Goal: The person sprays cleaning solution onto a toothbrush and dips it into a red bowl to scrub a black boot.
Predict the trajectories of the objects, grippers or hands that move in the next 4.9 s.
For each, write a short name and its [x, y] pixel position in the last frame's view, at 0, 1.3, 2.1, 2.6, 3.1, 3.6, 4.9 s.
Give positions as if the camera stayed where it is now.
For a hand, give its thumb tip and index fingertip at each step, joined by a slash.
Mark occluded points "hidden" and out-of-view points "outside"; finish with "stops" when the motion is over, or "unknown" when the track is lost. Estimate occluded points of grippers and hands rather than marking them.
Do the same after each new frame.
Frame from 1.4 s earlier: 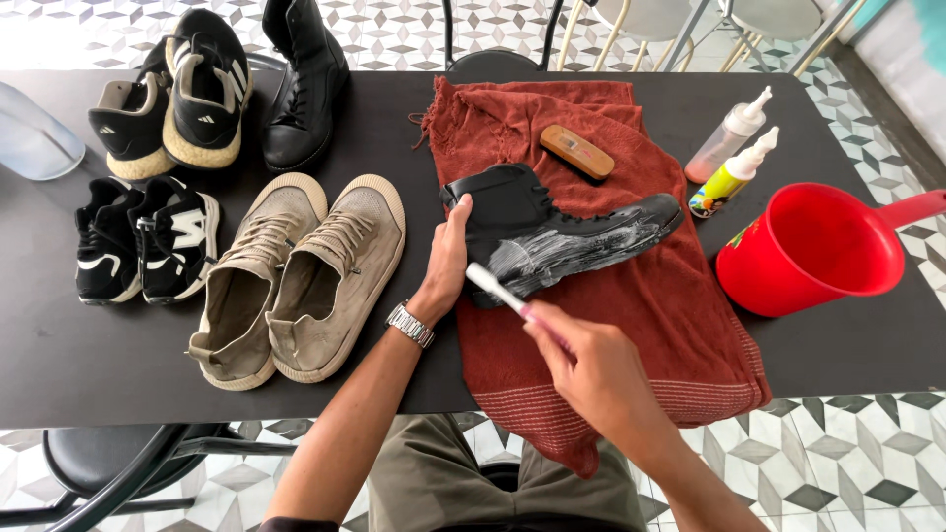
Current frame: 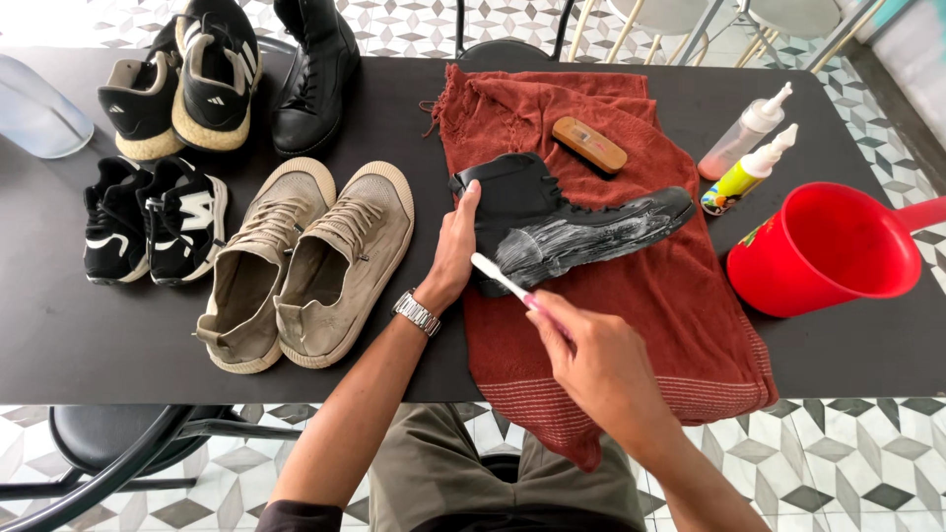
white and pink toothbrush: [526, 299] [536, 317] [565, 316] [576, 303] [544, 306] [552, 290] [546, 256]
left hand: [474, 186]/[499, 216] [473, 181]/[492, 226] [497, 186]/[507, 212] [480, 189]/[500, 210] [481, 188]/[456, 225] [480, 186]/[455, 220] [488, 182]/[502, 204]
right hand: [535, 313]/[533, 300] [544, 338]/[542, 320] [575, 333]/[575, 313] [571, 327]/[571, 307] [554, 329]/[557, 305] [546, 320]/[546, 301] [550, 280]/[541, 282]

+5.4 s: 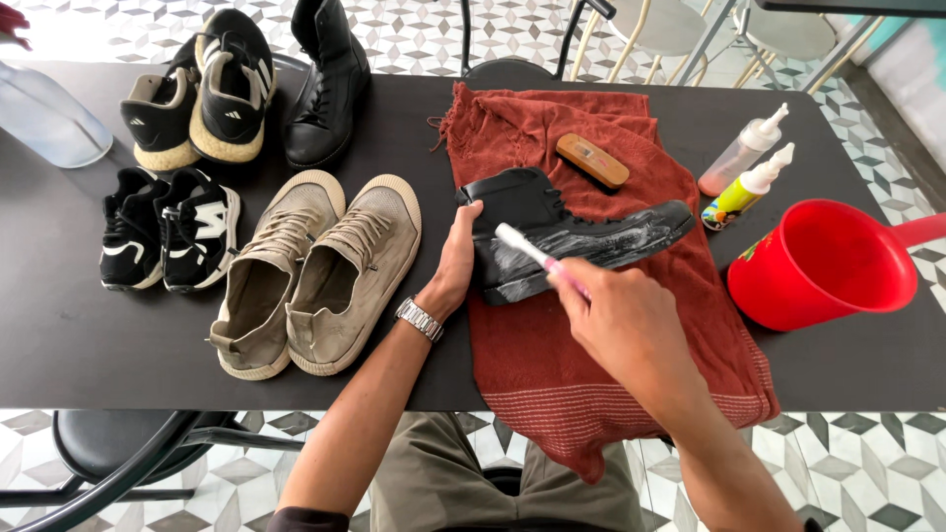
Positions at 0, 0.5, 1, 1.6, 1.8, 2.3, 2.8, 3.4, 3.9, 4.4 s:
white and pink toothbrush: [550, 265] [542, 287] [553, 314] [543, 323] [542, 310] [547, 296] [605, 299] [594, 284] [609, 286] [608, 284]
left hand: [486, 189]/[483, 200] [484, 189]/[483, 200] [470, 208]/[483, 199] [470, 205]/[482, 197] [467, 205]/[479, 196] [483, 190]/[489, 206] [513, 190]/[513, 236] [503, 196]/[506, 242] [505, 207]/[505, 252] [507, 210]/[507, 256]
right hand: [548, 287]/[547, 293] [550, 316]/[540, 310] [555, 345]/[551, 321] [549, 346]/[550, 321] [543, 339]/[540, 316] [551, 319]/[550, 310] [618, 316]/[615, 304] [604, 299]/[604, 296] stops

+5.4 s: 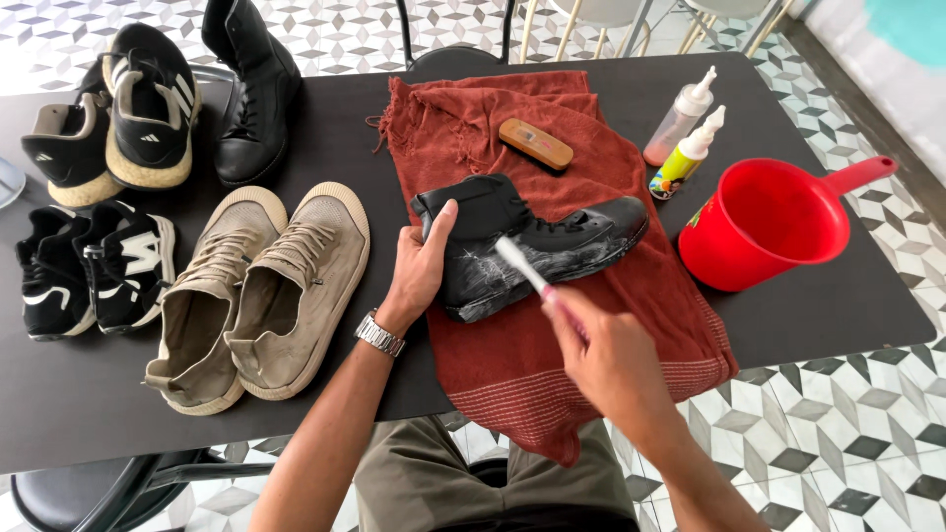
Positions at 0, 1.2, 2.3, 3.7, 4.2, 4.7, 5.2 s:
black lace-up boot: [514, 247] [512, 242] [505, 231] [491, 235] stops
white and pink toothbrush: [544, 290] [513, 283] [538, 295] [628, 269] [642, 260] [636, 266] [653, 254]
left hand: [458, 204]/[464, 255] [438, 203]/[452, 254] [459, 188]/[463, 230] [442, 185]/[443, 226] stops
right hand: [555, 307]/[550, 293] [516, 308]/[512, 301] [535, 322]/[529, 315] [633, 279]/[625, 275] [631, 283]/[622, 279] [625, 283]/[619, 280] [654, 261]/[642, 261]

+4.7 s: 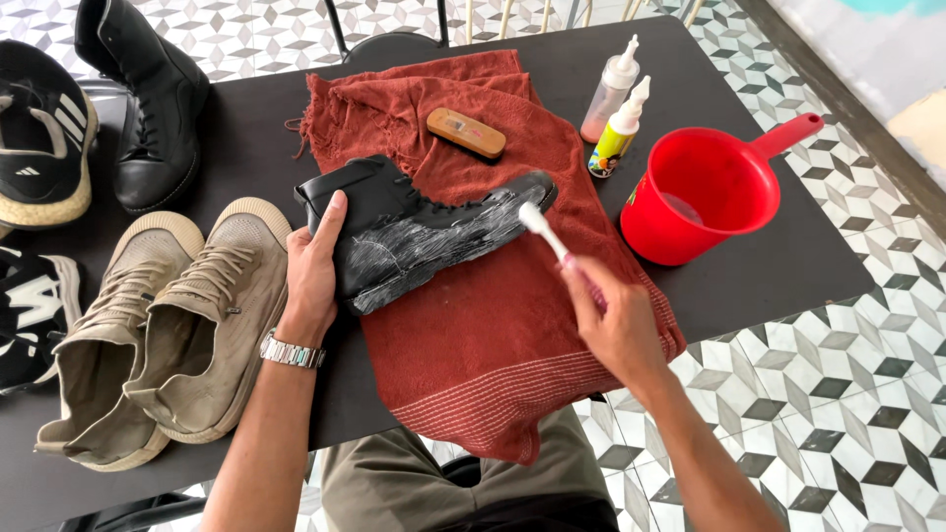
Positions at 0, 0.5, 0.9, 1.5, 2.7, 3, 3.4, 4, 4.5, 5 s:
white and pink toothbrush: [565, 256] [581, 241] [562, 268] [568, 256] [582, 242] [589, 237] [567, 262] [586, 240] [563, 254] [555, 255]
right hand: [555, 275]/[550, 271] [581, 249]/[572, 248] [562, 283]/[557, 283] [568, 268]/[564, 267] [574, 265]/[569, 258] [580, 261]/[578, 253] [573, 274]/[574, 267] [591, 259]/[588, 205] [562, 269]/[545, 241] [563, 268]/[551, 245]

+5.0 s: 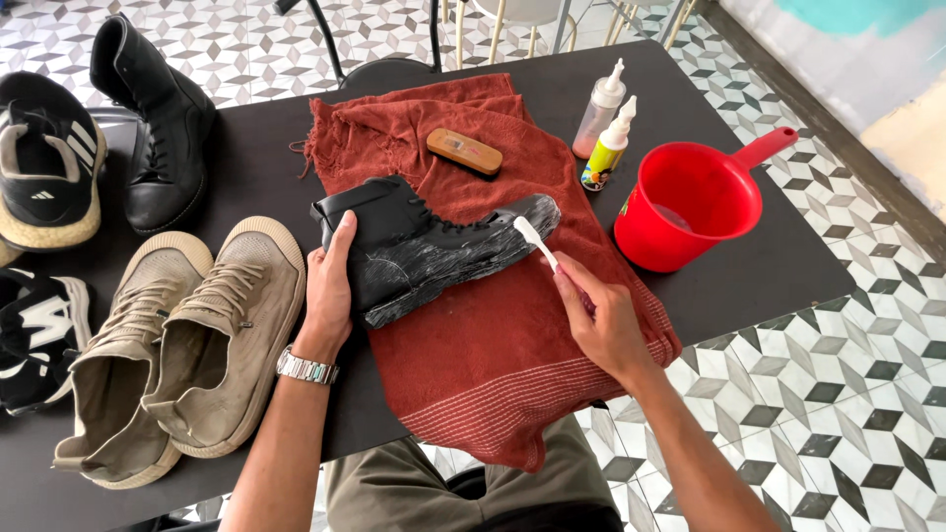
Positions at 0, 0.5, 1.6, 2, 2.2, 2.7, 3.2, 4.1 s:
white and pink toothbrush: [554, 265] [584, 240] [579, 242] [575, 250] [573, 247] [534, 283] [535, 272] [555, 267]
left hand: [359, 201]/[380, 245] [365, 205]/[381, 253] [366, 205]/[372, 251] [361, 200]/[363, 242] [358, 203]/[353, 239] [358, 203]/[356, 242] stops
right hand: [562, 276]/[550, 256] [580, 255]/[575, 238] [573, 258]/[568, 245] [573, 262]/[569, 246] [562, 271]/[551, 255] [540, 290]/[527, 273] [538, 287]/[535, 268] [549, 289]/[541, 277]

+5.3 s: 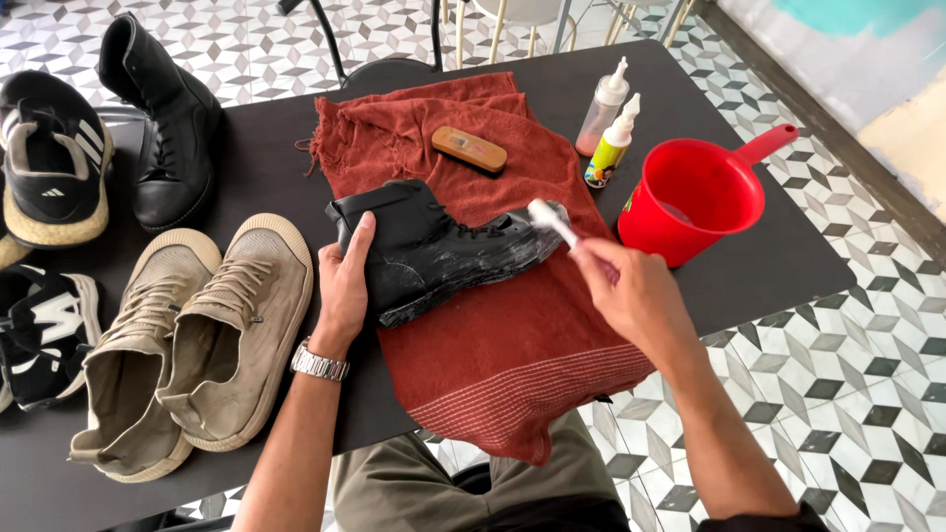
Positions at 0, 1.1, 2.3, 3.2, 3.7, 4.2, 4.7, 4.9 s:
black lace-up boot: [436, 253] [434, 250] [433, 248] [432, 248] [431, 243] [431, 247] [472, 272] [536, 259]
white and pink toothbrush: [576, 244] [559, 261] [544, 260] [504, 282] [471, 282] [496, 280] [746, 205] [731, 203]
left hand: [380, 211]/[395, 257] [377, 205]/[388, 253] [376, 201]/[389, 251] [375, 202]/[389, 253] [368, 201]/[382, 250] [370, 200]/[387, 251] [437, 245]/[405, 201] [508, 220]/[489, 194]
right hand: [568, 262]/[566, 264] [550, 281]/[547, 276] [540, 279]/[543, 273] [511, 293]/[510, 283] [477, 294]/[475, 286] [496, 300]/[491, 292] [747, 221]/[752, 214] [729, 197]/[731, 208]

